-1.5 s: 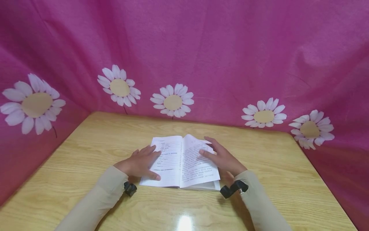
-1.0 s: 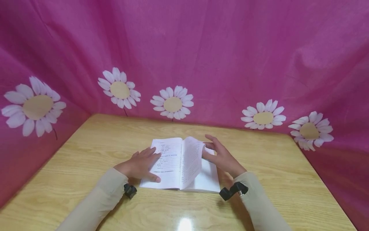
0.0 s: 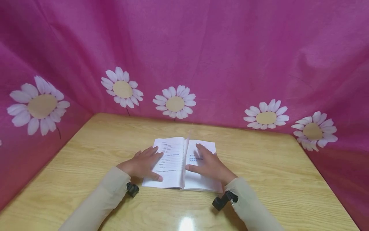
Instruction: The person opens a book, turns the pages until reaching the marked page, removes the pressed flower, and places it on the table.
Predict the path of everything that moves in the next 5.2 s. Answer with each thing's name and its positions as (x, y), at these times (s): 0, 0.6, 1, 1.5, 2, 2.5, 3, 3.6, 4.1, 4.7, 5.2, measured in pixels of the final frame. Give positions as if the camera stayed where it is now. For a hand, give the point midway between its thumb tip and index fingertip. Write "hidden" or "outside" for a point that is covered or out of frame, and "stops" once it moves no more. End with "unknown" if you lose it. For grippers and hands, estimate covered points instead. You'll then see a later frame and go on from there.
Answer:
left hand: (166, 163) (166, 162) (164, 149) (159, 140) (169, 150) (170, 159) unknown
right hand: (194, 152) (183, 161) (182, 162) (179, 165) (178, 166) (178, 165) (193, 153) unknown

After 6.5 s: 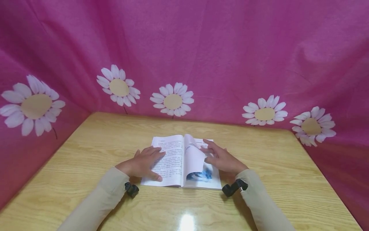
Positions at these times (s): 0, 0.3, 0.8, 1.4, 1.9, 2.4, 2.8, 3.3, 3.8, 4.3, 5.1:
left hand: (168, 163) (167, 163) (167, 163) (167, 163) (167, 162) (160, 147) (158, 140) (163, 155) (163, 160) (163, 160) unknown
right hand: (204, 146) (207, 143) (201, 144) (188, 154) (182, 157) (180, 157) (176, 160) (174, 161) (179, 156) (202, 149) (205, 154)

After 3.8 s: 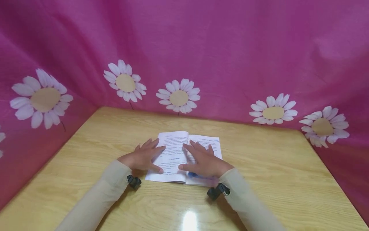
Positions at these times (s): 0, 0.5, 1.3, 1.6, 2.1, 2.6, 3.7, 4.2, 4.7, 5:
right hand: (184, 153) (207, 147) (210, 152) (210, 152) (210, 152) (209, 150) (207, 137) (205, 141) (191, 152) unknown

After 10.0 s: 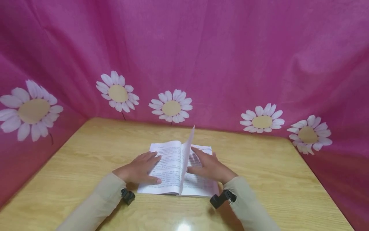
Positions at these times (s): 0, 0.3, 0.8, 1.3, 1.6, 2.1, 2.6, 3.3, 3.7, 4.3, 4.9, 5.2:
left hand: (165, 166) (165, 166) (159, 157) (152, 147) (157, 145) (164, 163) (164, 167) (164, 166) unknown
right hand: (190, 155) (184, 161) (180, 164) (176, 167) (175, 168) unknown

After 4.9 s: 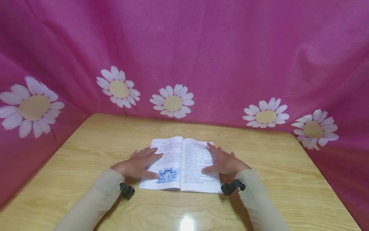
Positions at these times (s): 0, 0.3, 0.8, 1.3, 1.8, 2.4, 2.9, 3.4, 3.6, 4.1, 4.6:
right hand: (205, 155) (204, 152) (205, 145) (205, 148) (207, 143) (194, 152) (184, 157) (179, 161) (178, 162) (177, 164) unknown

